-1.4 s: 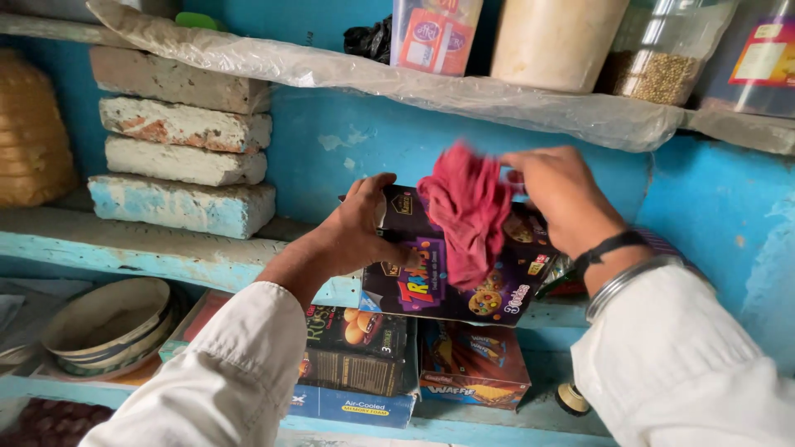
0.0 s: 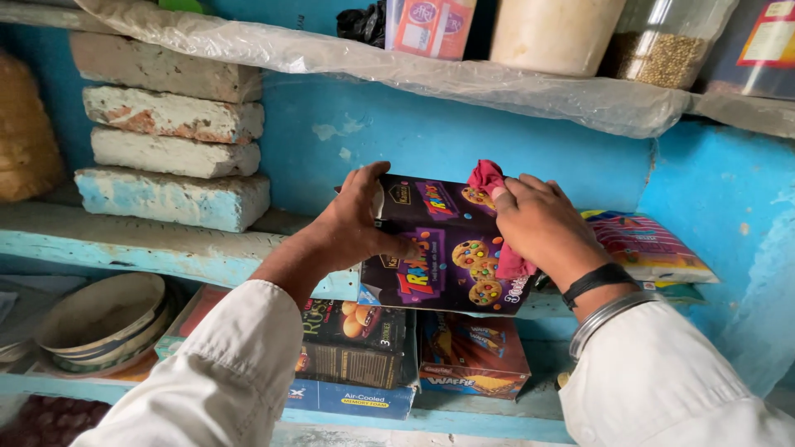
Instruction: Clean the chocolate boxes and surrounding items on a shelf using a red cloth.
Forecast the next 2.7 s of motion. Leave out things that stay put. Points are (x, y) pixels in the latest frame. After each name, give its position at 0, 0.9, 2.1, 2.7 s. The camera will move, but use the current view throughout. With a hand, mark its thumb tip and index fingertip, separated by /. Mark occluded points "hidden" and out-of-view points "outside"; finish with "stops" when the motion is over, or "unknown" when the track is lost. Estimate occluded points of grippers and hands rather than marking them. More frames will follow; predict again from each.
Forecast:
red cloth: (501, 223) (413, 238) (400, 183) (508, 254)
left hand: (413, 259)/(383, 164) (405, 256)/(369, 159) (412, 240)/(397, 175) (408, 261)/(382, 168)
right hand: (499, 189)/(499, 190) (434, 223)/(419, 225) (355, 192)/(377, 164) (498, 191)/(507, 198)

